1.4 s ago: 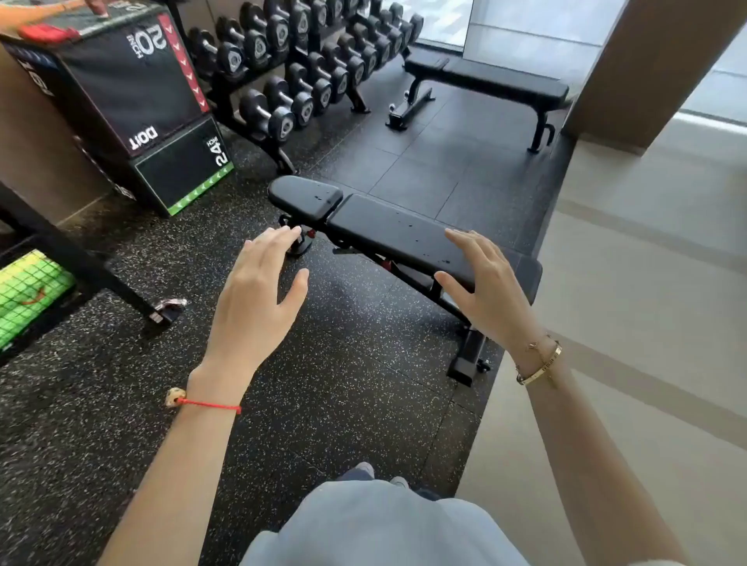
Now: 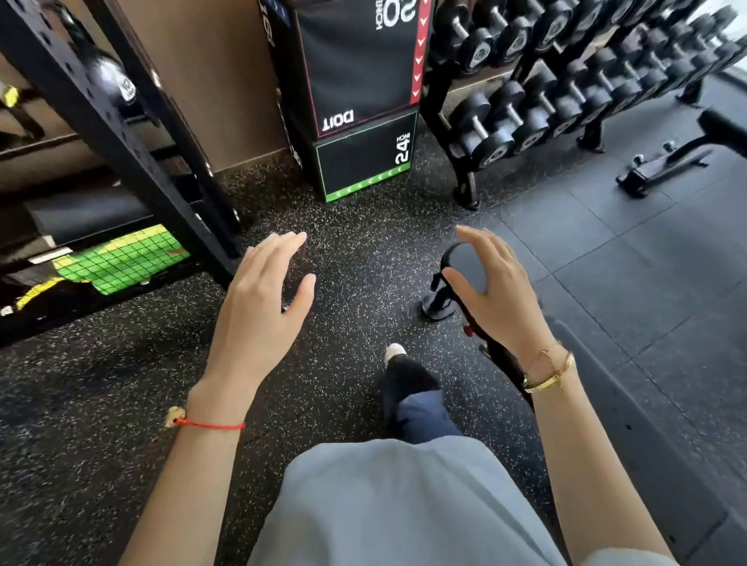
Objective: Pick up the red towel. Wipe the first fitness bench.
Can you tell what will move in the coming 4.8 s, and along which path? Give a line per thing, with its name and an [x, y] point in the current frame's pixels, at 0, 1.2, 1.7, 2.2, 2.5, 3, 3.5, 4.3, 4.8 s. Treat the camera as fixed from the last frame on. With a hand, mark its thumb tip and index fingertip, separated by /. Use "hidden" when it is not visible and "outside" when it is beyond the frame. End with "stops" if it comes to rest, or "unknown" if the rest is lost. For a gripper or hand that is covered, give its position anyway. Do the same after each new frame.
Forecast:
red towel: outside outside outside outside outside outside outside outside [369, 35]
left hand: [308, 273]/[300, 231] outside outside outside outside outside outside outside [342, 3]/outside
right hand: [448, 269]/[459, 229] outside outside outside outside outside outside outside [380, 22]/[383, 20]

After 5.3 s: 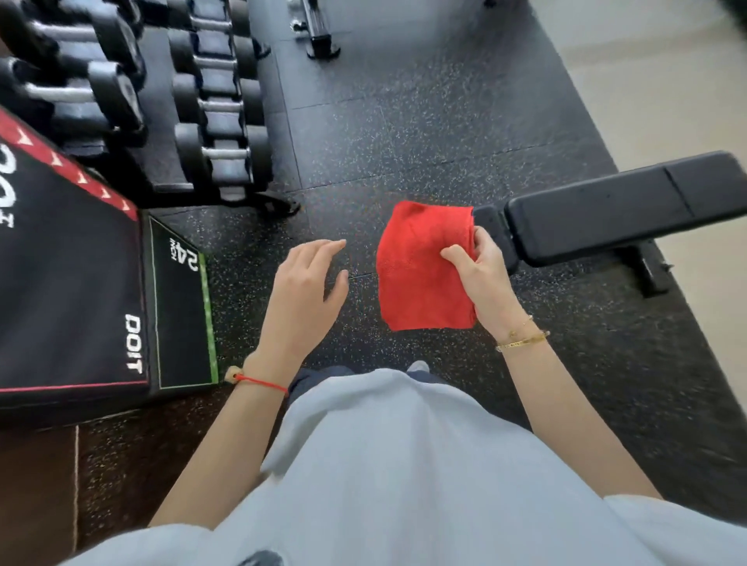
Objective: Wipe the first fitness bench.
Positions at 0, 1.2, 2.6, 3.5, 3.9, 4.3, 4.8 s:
red towel: [426, 266] [506, 230] [478, 246] [474, 246] [490, 227] [494, 249] [499, 243]
left hand: [339, 274]/[338, 245] [449, 240]/[444, 226] [431, 258]/[427, 248] stops
right hand: [445, 252]/[447, 242] [511, 220]/[512, 215] [464, 250]/[461, 233] [459, 251]/[458, 233] [472, 227]/[476, 210] [478, 254]/[484, 233] [482, 247]/[489, 226]

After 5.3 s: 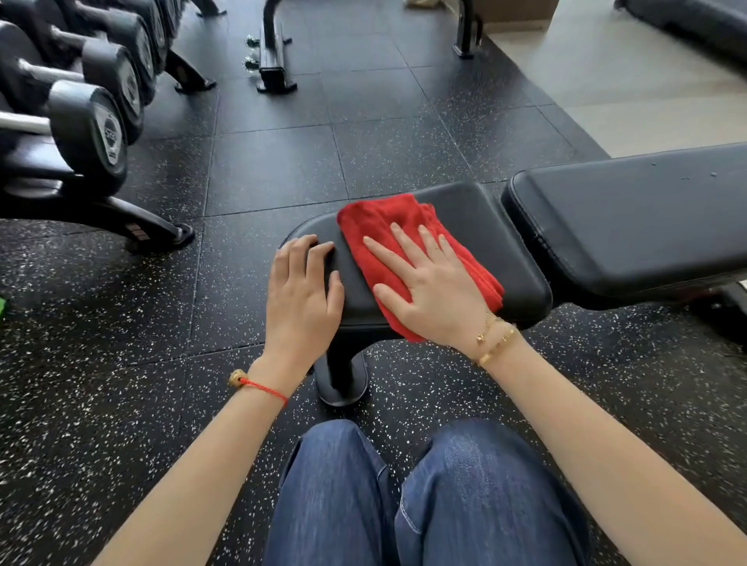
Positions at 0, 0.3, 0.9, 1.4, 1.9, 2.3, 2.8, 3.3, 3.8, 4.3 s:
red towel: [413, 263] [433, 223] [425, 225] [439, 247] [360, 279] [423, 272] [461, 218] [473, 258] [434, 223] [489, 237]
left hand: [333, 272]/[325, 249] [330, 277]/[312, 241] [321, 281]/[297, 244] [320, 285]/[298, 258] [286, 294]/[277, 260] [345, 286]/[328, 254] [375, 269]/[365, 247] [371, 269]/[364, 246] stops
right hand: [378, 286]/[369, 237] [394, 234]/[392, 193] [387, 235]/[381, 197] [407, 258]/[398, 217] [334, 300]/[314, 257] [390, 291]/[377, 244] [420, 223]/[420, 186] [443, 270]/[436, 226] [395, 235]/[391, 193] [457, 239]/[453, 205]

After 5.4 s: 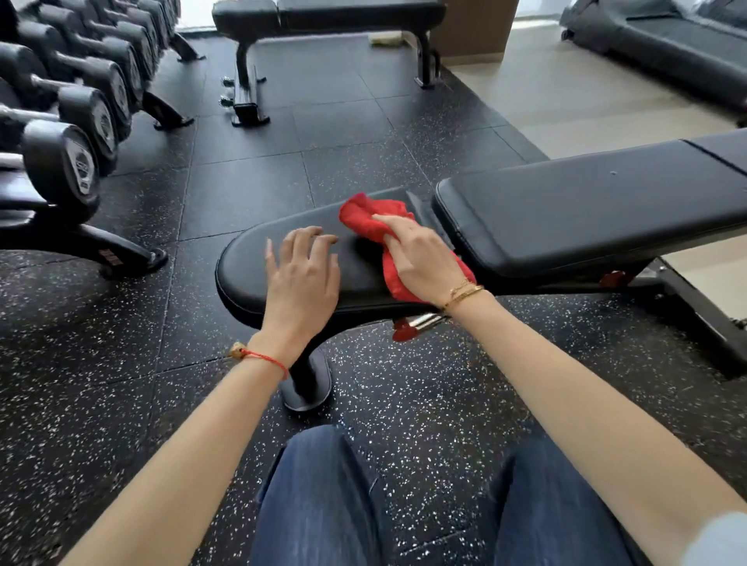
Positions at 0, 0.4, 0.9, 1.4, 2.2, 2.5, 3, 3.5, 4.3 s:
red towel: [403, 245] [523, 228] [493, 208] [532, 201] [541, 196] [503, 213] [537, 190] [548, 230] [583, 223]
left hand: [329, 259]/[329, 241] [464, 239]/[451, 218] [460, 246]/[443, 232] [460, 250]/[445, 237] [459, 248]/[442, 237] [456, 249]/[442, 236] [458, 249]/[443, 235] [456, 248]/[443, 235] [526, 230]/[513, 215]
right hand: [390, 238]/[378, 216] [506, 228]/[491, 203] [465, 218]/[447, 198] [508, 207]/[493, 183] [518, 199]/[504, 176] [480, 224]/[460, 199] [514, 193]/[500, 172] [527, 243]/[506, 215] [559, 232]/[543, 202]

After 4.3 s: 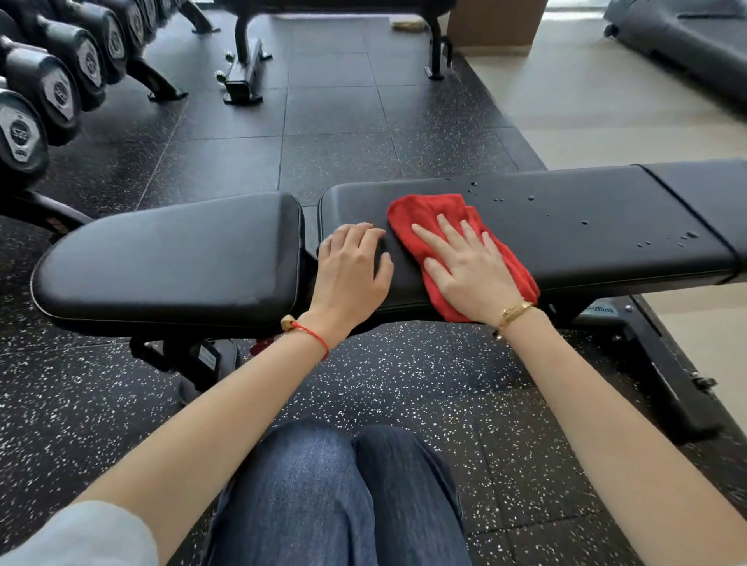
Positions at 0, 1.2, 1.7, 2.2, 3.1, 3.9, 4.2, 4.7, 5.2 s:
red towel: [458, 253] [446, 218] [520, 226] [451, 207] [489, 246] [470, 231] [473, 198] [478, 222] [524, 234]
left hand: [383, 255]/[379, 234] [384, 263]/[380, 240] [383, 265]/[381, 241] [381, 261]/[384, 238] [398, 251]/[388, 237] [396, 254]/[388, 236] [396, 252]/[389, 236] [396, 255]/[389, 237] [421, 252]/[409, 231]
right hand: [428, 261]/[418, 224] [417, 220]/[410, 189] [489, 221]/[491, 193] [425, 212]/[412, 183] [462, 263]/[441, 229] [447, 248]/[422, 219] [446, 204]/[429, 179] [455, 237]/[432, 208] [494, 248]/[475, 215]

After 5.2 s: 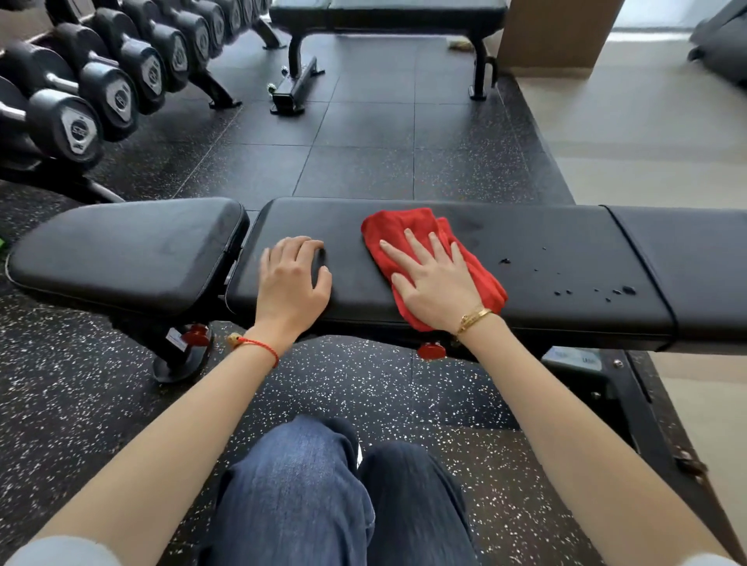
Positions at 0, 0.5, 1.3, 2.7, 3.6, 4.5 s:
red towel: [430, 264] [511, 237] [509, 229] [565, 288] [544, 270] [533, 261]
left hand: [321, 269]/[318, 247] [383, 262]/[376, 240] stops
right hand: [394, 274]/[383, 239] [477, 236]/[474, 208] [476, 227]/[476, 200] [531, 289]/[528, 252] [513, 273]/[504, 239] [504, 262]/[495, 229]

